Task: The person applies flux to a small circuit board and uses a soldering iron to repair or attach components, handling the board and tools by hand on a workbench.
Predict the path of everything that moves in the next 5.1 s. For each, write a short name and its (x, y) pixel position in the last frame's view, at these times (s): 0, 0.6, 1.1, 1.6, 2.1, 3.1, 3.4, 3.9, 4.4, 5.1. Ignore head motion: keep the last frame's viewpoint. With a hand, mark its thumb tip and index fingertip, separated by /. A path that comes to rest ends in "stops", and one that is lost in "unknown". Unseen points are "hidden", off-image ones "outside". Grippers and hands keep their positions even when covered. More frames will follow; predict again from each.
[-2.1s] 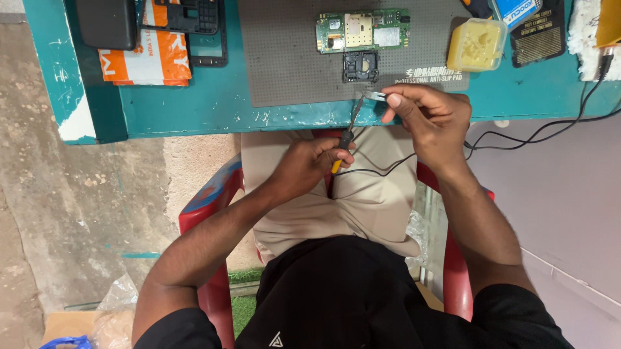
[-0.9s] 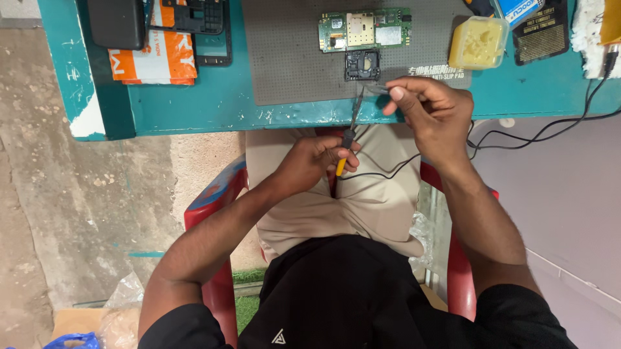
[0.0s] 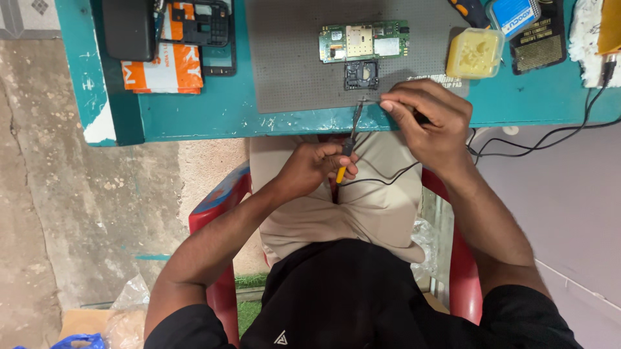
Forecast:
small metal scalpel blade: (373, 102) (369, 94) (367, 99) (376, 98) (381, 90) (386, 89) (383, 90) (375, 98) (377, 96) (381, 94)
left hand: (348, 158)/(354, 163) (347, 157)/(354, 160) (348, 158)/(353, 162) (349, 158)/(354, 160) (356, 163)/(353, 160) (358, 168)/(346, 161) (353, 163)/(352, 162) (348, 157)/(356, 158) stops

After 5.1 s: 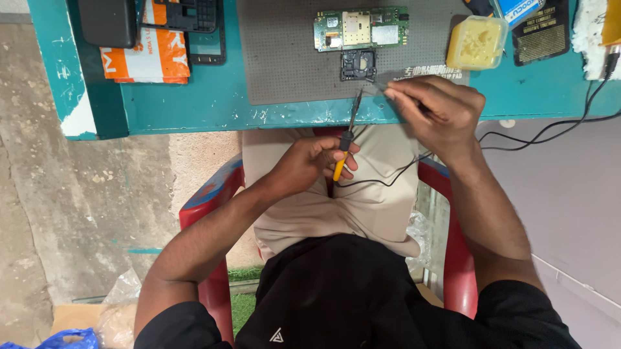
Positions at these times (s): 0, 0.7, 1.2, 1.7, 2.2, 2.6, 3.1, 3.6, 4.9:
small metal scalpel blade: (378, 86) (375, 85) (371, 89) (368, 93) (377, 82) (365, 92) (373, 87) (369, 90) (375, 91)
right hand: (390, 89)/(394, 81) (385, 90)/(390, 80) (382, 93)/(385, 83) (380, 96)/(383, 88) (386, 89)/(387, 81) (381, 94)/(383, 86) (386, 90)/(388, 82) (383, 95)/(383, 93) (387, 98)/(389, 100)

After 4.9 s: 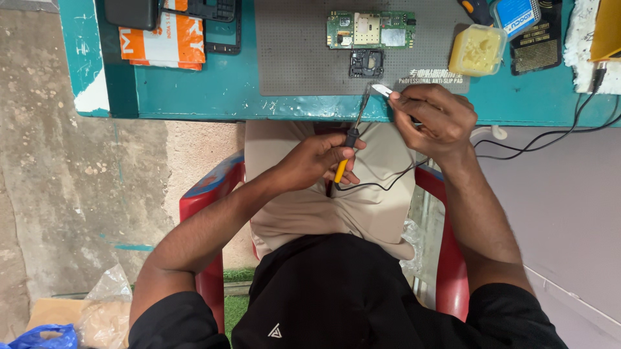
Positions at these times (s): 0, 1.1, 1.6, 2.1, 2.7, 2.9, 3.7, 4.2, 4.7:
small metal scalpel blade: (384, 90) (385, 92) (384, 94) (388, 92) (383, 90) (386, 98) (383, 94) (513, 63) (510, 69)
right hand: (394, 98)/(397, 99) (399, 90)/(395, 85) (398, 89)/(393, 88) (402, 89)/(398, 87) (397, 96)/(399, 93) (396, 98)/(399, 92) (395, 93)/(398, 87) (529, 57)/(534, 51) (525, 70)/(525, 67)

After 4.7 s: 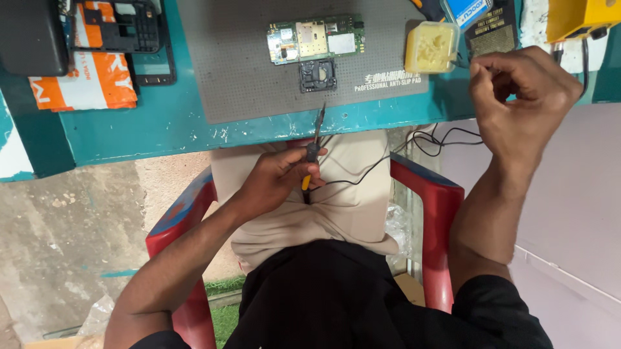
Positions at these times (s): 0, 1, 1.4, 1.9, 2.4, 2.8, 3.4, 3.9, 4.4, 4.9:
small metal scalpel blade: (464, 64) (452, 71) (459, 74) (457, 70) (451, 68) (450, 70) (441, 72) (427, 78) (373, 83) (308, 52)
left hand: (312, 166)/(322, 159) (315, 167)/(324, 154) (314, 167)/(324, 154) (315, 167)/(326, 153) (314, 167)/(325, 153) (311, 166)/(323, 153) (312, 171)/(320, 171) (313, 169)/(319, 174) (313, 167)/(320, 170) (315, 171)/(326, 159)
right hand: (479, 64)/(478, 62) (472, 74)/(468, 68) (475, 66)/(477, 67) (475, 66)/(475, 68) (473, 69)/(468, 65) (469, 70)/(468, 66) (461, 76)/(458, 66) (454, 80)/(444, 71) (398, 88)/(391, 77) (329, 61)/(321, 48)

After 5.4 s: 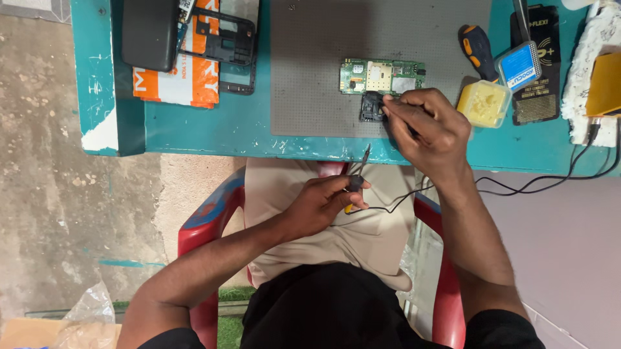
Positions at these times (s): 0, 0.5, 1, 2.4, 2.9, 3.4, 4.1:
small metal scalpel blade: (376, 96) (376, 96) (377, 94) (372, 97) (411, 85) (525, 118) (521, 124)
right hand: (390, 106)/(389, 96) (387, 107)/(386, 99) (389, 105)/(389, 100) (386, 108)/(383, 99) (419, 101)/(423, 89) (534, 117)/(544, 110) (536, 126)/(537, 120)

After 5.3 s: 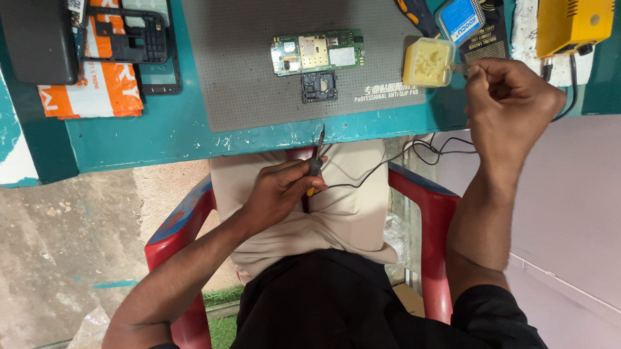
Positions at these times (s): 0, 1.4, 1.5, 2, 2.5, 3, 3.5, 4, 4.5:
small metal scalpel blade: (459, 69) (472, 62) (465, 64) (464, 65) (453, 66) (457, 69) (457, 73) (456, 74) (473, 67)

